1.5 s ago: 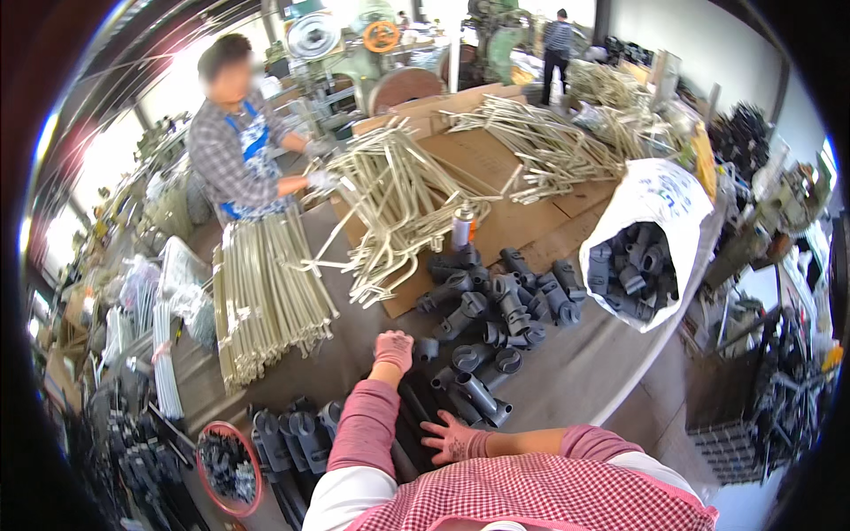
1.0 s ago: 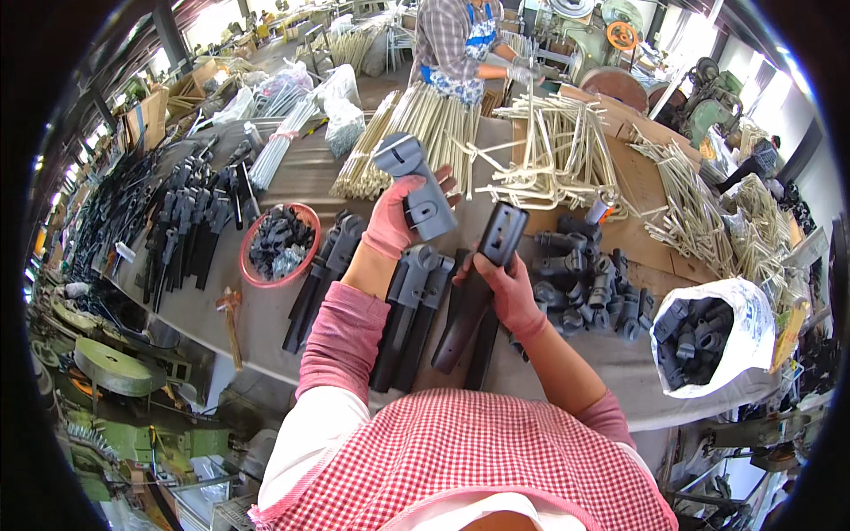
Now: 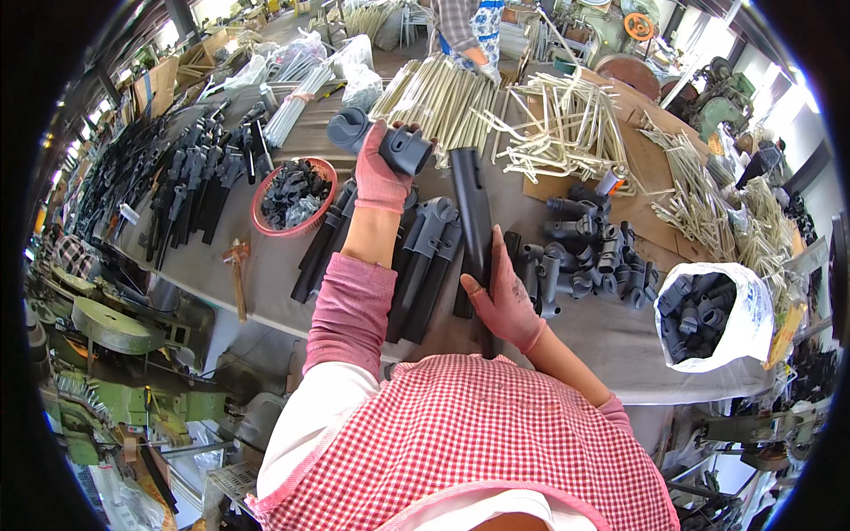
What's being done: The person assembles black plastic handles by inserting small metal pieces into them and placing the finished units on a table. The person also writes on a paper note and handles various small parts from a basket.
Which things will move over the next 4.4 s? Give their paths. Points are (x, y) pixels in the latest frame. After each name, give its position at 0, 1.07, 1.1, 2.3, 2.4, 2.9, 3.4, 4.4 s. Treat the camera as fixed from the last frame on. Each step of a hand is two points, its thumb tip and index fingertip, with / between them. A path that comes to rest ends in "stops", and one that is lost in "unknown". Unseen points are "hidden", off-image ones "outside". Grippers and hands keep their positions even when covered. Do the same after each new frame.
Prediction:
grey plastic connector: (380, 141) (422, 171) (425, 172) (526, 258) (511, 247) (503, 249) (497, 259) (436, 123)
black slotted tube: (474, 239) (457, 270) (457, 273) (506, 325) (504, 320) (498, 317) (498, 333) (489, 253)
left hand: (381, 123)/(395, 125) (419, 171)/(430, 172) (426, 180)/(437, 179) (531, 289)/(516, 243) (524, 274)/(502, 234) (512, 274)/(493, 244) (510, 287)/(478, 259) (453, 129)/(471, 127)
right hand: (470, 278)/(499, 226) (439, 277)/(452, 233) (436, 274)/(449, 234) (496, 346)/(516, 327) (498, 345)/(517, 326) (491, 341)/(509, 329) (493, 355)/(509, 342) (492, 314)/(489, 295)

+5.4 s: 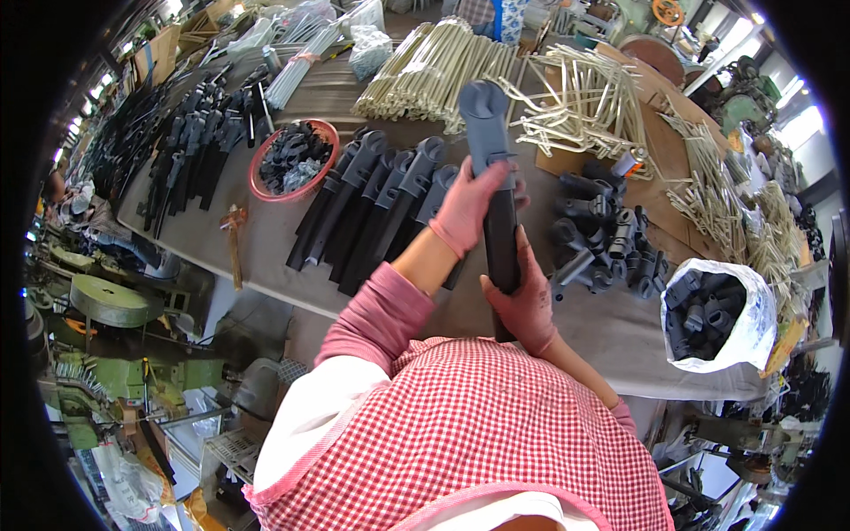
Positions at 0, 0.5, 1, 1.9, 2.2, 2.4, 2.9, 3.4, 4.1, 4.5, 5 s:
grey plastic connector: (487, 133) (376, 166) (367, 178) (367, 178) (367, 178) (367, 178) (367, 178) (367, 178) (367, 178) hidden hidden
black slotted tube: (501, 252) (347, 236) (337, 250) (337, 250) (337, 250) (337, 250) (337, 250) (337, 250) (337, 250) hidden hidden
grey plastic connector: (572, 272) (572, 272) (569, 256) (399, 164) (396, 109) (384, 102) (392, 117) (430, 136) (444, 196) (444, 196) hidden
black slotted tube: (453, 276) (453, 276) (453, 276) (533, 244) (520, 224) (486, 232) (457, 218) (428, 210) (412, 268) (412, 268) hidden
left hand: (501, 167)/(494, 155) (363, 183)/(357, 168) (563, 272)/(567, 270) (412, 167)/(418, 151) (411, 103)/(415, 93) (390, 90)/(402, 83) (413, 119)/(426, 119) (365, 227)/(351, 219) (336, 264)/(315, 260) (356, 462)/(351, 465) (337, 489)/(337, 489)
right hand: (485, 283)/(515, 230) (468, 284)/(458, 259) (450, 278)/(453, 262) (510, 255)/(509, 252) (505, 253)/(493, 238) (490, 253)/(481, 228) (478, 276)/(491, 224) (414, 223)/(438, 199) (485, 340)/(504, 315) (489, 339)/(500, 278) (411, 354)/(412, 325)

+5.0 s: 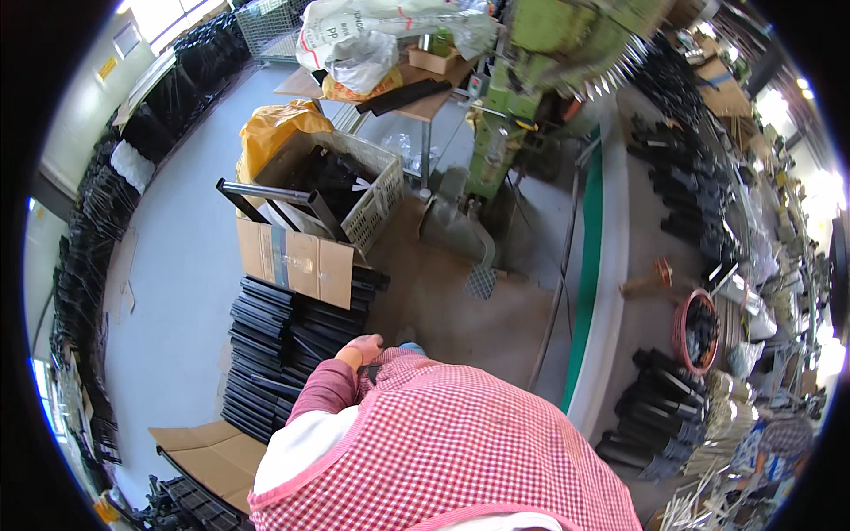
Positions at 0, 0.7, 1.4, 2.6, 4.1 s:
white paper notepad: hidden hidden hidden (350, 68) (368, 50)
black marker pen: hidden hidden hidden (354, 68) (407, 135)
large white printed sack: (396, 21) (396, 21) (360, 26) (378, 20) (378, 20)
left hand: (383, 351)/(376, 345) (355, 197)/(352, 211) (330, 100)/(324, 102) (347, 69)/(348, 71) (346, 78)/(362, 75)
right hand: (543, 442)/(564, 439) (431, 227)/(435, 225) (323, 64)/(316, 63) (355, 67)/(358, 66) (377, 109)/(376, 127)

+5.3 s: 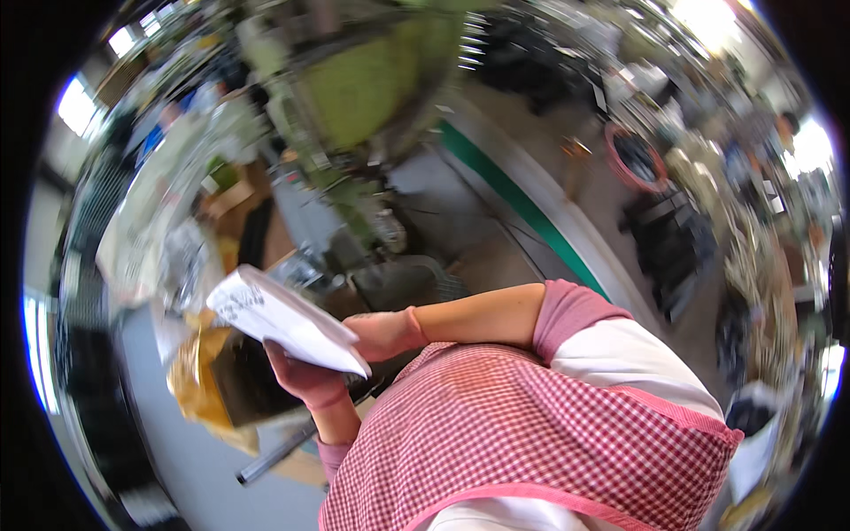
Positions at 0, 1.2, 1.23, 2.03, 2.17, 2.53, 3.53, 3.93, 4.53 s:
white paper notepad: (290, 320) (677, 259) (676, 269) (684, 356) stops
black marker pen: hidden (686, 289) (683, 300) (716, 359) (716, 352) (693, 356) (693, 356) (693, 357) (701, 365)
left hand: (266, 344)/(276, 307) (653, 245)/(652, 246) (659, 256)/(657, 258) (671, 361)/(665, 360) (673, 355)/(674, 349) stops
right hand: (336, 356)/(330, 356) (682, 280)/(676, 278) (679, 288)/(675, 287) (720, 359)/(715, 351) (715, 349)/(708, 344) (689, 345)/(691, 348) (690, 345)/(689, 349) (689, 346)/(690, 350) (699, 353)/(698, 357)

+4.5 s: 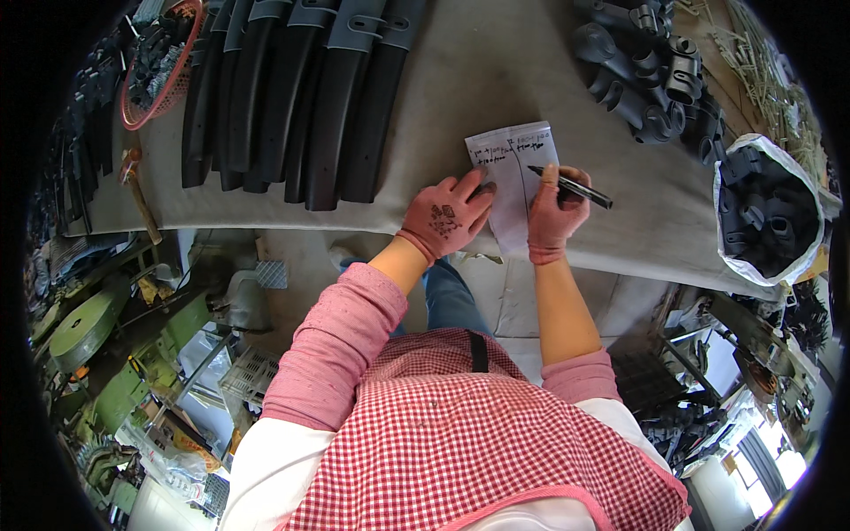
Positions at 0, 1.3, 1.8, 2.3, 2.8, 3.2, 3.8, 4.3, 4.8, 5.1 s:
black marker pen: (572, 187) (583, 176) (565, 233) (518, 300) (489, 318) (482, 321) (491, 354) (501, 180) (523, 169) (510, 186)
black marker cap: hidden hidden (421, 209) (412, 246) (416, 272) (441, 310) (463, 346) (486, 156) (511, 152) (495, 171)
left hand: (482, 209)/(490, 190) (479, 207)/(488, 190) (412, 163)/(413, 148) (403, 222)/(418, 203) (397, 246)/(429, 235) (429, 292)/(450, 300) (448, 317)/(463, 326) (438, 254)/(434, 242) (386, 280)/(392, 271) (374, 288)/(379, 279)
right hand: (548, 165)/(555, 170) (568, 156)/(573, 164) (568, 224)/(558, 220) (519, 308)/(510, 275) (478, 332)/(477, 302) (526, 332)/(492, 316) (487, 372)/(488, 353) (508, 195)/(511, 189) (530, 186)/(533, 182) (519, 206)/(524, 202)

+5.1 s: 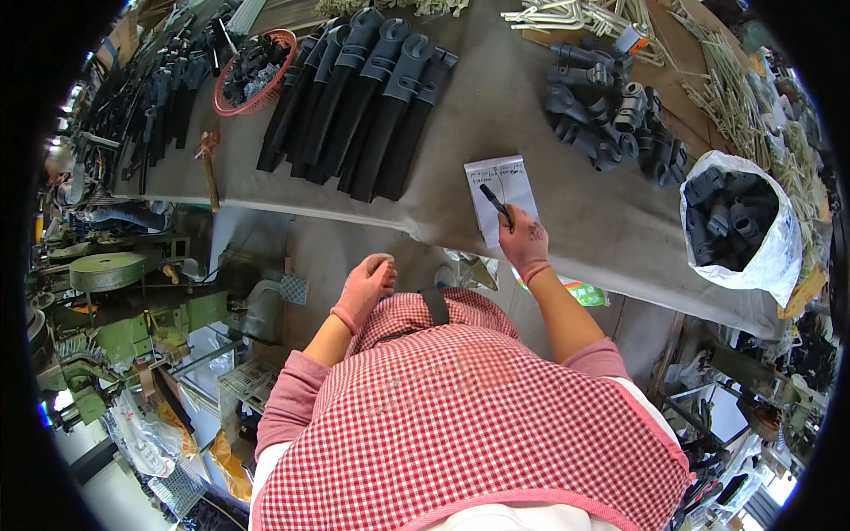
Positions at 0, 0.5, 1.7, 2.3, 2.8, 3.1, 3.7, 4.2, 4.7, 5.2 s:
white paper notepad: (502, 199) (500, 199) (188, 435) (171, 400) (158, 384) (156, 392) (156, 392) hidden hidden hidden
black marker pen: (497, 203) (534, 187) (192, 414) (183, 393) (167, 378) hidden hidden hidden hidden hidden
black marker cap: (486, 191) (531, 175) (191, 421) (182, 404) hidden hidden hidden hidden hidden hidden
left hand: (388, 262)/(393, 259) (370, 289)/(376, 286) (198, 422)/(197, 412) (179, 404)/(183, 393) (161, 385)/(176, 395) (166, 379)/(173, 392) (193, 376)/(191, 372) (235, 345)/(239, 340) (213, 281)/(215, 276) (237, 89)/(238, 81)
right hand: (502, 217)/(507, 216) (513, 207)/(540, 199) (196, 414)/(192, 411) (193, 375)/(201, 364) (200, 343)/(210, 336) (195, 344)/(204, 343) (204, 352)/(213, 345) (310, 299)/(323, 297) (297, 240)/(308, 245) (265, 101)/(280, 81)

